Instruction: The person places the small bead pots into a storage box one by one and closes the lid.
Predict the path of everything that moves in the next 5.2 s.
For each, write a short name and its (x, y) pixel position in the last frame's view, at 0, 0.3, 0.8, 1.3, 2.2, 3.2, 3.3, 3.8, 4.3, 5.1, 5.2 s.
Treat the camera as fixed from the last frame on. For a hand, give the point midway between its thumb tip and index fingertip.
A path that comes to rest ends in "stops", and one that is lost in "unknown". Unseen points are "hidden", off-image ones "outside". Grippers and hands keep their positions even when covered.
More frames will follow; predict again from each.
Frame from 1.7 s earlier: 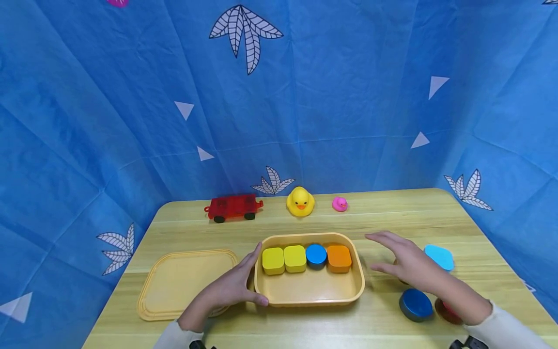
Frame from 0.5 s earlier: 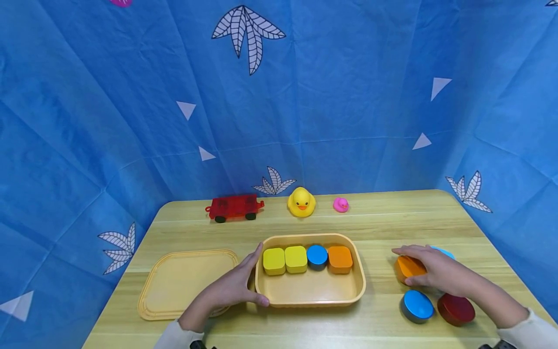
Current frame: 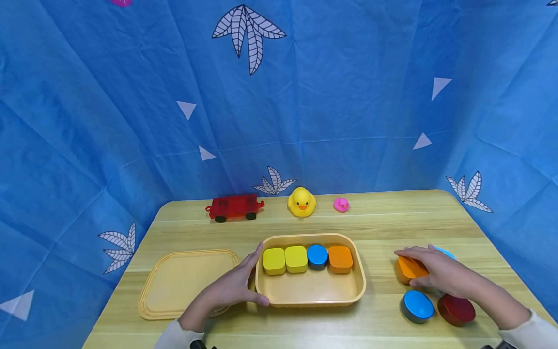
orange square bead pot: (412, 269) (410, 269) (400, 262) (388, 256) (343, 260) (289, 277) (287, 279) (282, 280) stops
right hand: (401, 268) (400, 265) (390, 260) (379, 253) (336, 259) (284, 277) (281, 278) stops

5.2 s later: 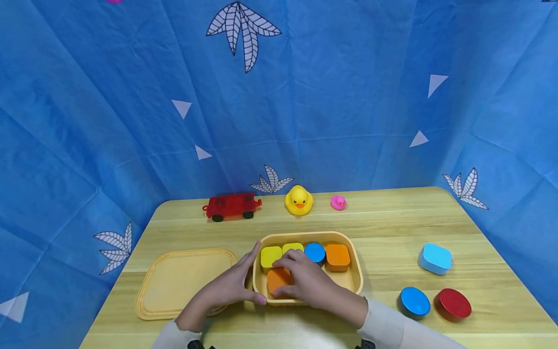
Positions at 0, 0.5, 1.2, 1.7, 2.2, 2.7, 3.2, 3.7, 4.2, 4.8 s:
blue round bead pot: (413, 303) (413, 303) (413, 303) (413, 303) (413, 303) (413, 303) (413, 303) (414, 304) (412, 303) (390, 279)
right hand: (275, 277) (288, 277) (309, 274) (328, 277) (356, 274) (386, 287) (404, 301) (409, 305) (406, 301) (384, 276)

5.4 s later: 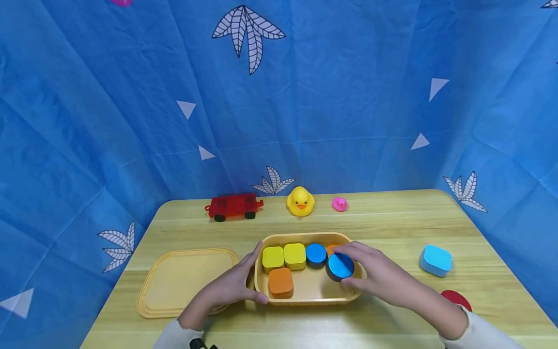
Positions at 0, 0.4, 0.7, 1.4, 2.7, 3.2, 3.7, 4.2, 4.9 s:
blue round bead pot: (340, 268) (315, 274) (304, 278) (298, 283) stops
right hand: (336, 265) (313, 271) (301, 275) (295, 281) (348, 267) (415, 273) (441, 290) (444, 297) (441, 298)

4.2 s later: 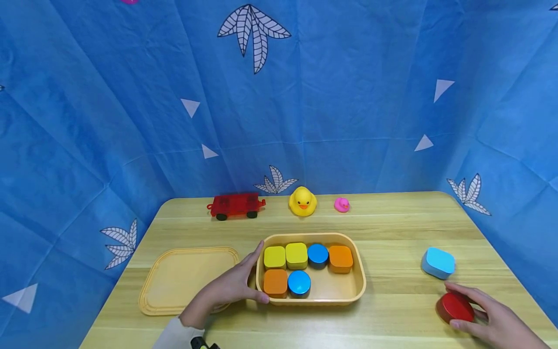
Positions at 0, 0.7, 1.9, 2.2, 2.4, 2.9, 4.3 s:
red round bead pot: (455, 308) (453, 306) (402, 277) (382, 271) (367, 269) (338, 269) (322, 281)
right hand: (445, 299) (443, 300) (394, 274) (374, 268) (360, 266) (332, 268) (317, 280)

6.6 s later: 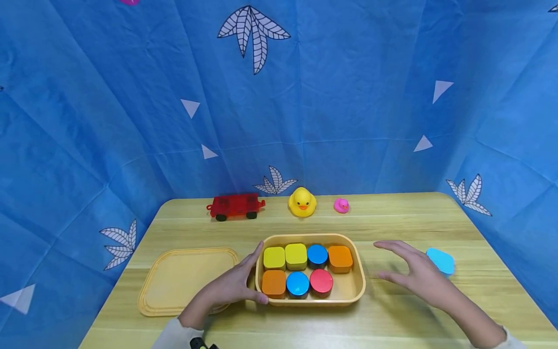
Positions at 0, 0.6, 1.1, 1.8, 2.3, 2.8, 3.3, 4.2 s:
light blue square bead pot: (440, 262) (440, 262) (438, 263) (438, 262) (430, 260) (413, 259) (389, 260) (354, 272)
right hand: (374, 256) (417, 253) (429, 258) (433, 258) (423, 258) (405, 257) (384, 259) (348, 270)

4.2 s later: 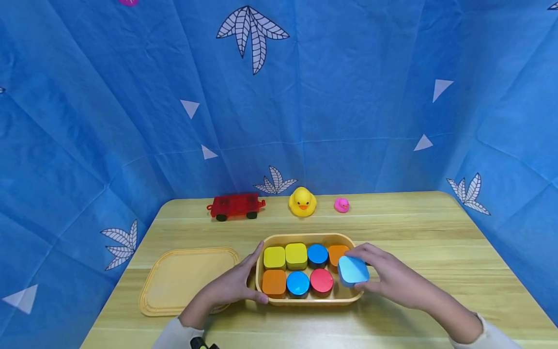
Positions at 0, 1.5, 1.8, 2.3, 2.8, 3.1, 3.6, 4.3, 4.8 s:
light blue square bead pot: (353, 271) (345, 278) stops
right hand: (348, 269) (340, 279) (340, 279) (341, 278) (340, 277) (343, 267) (323, 263) (262, 278) (229, 293)

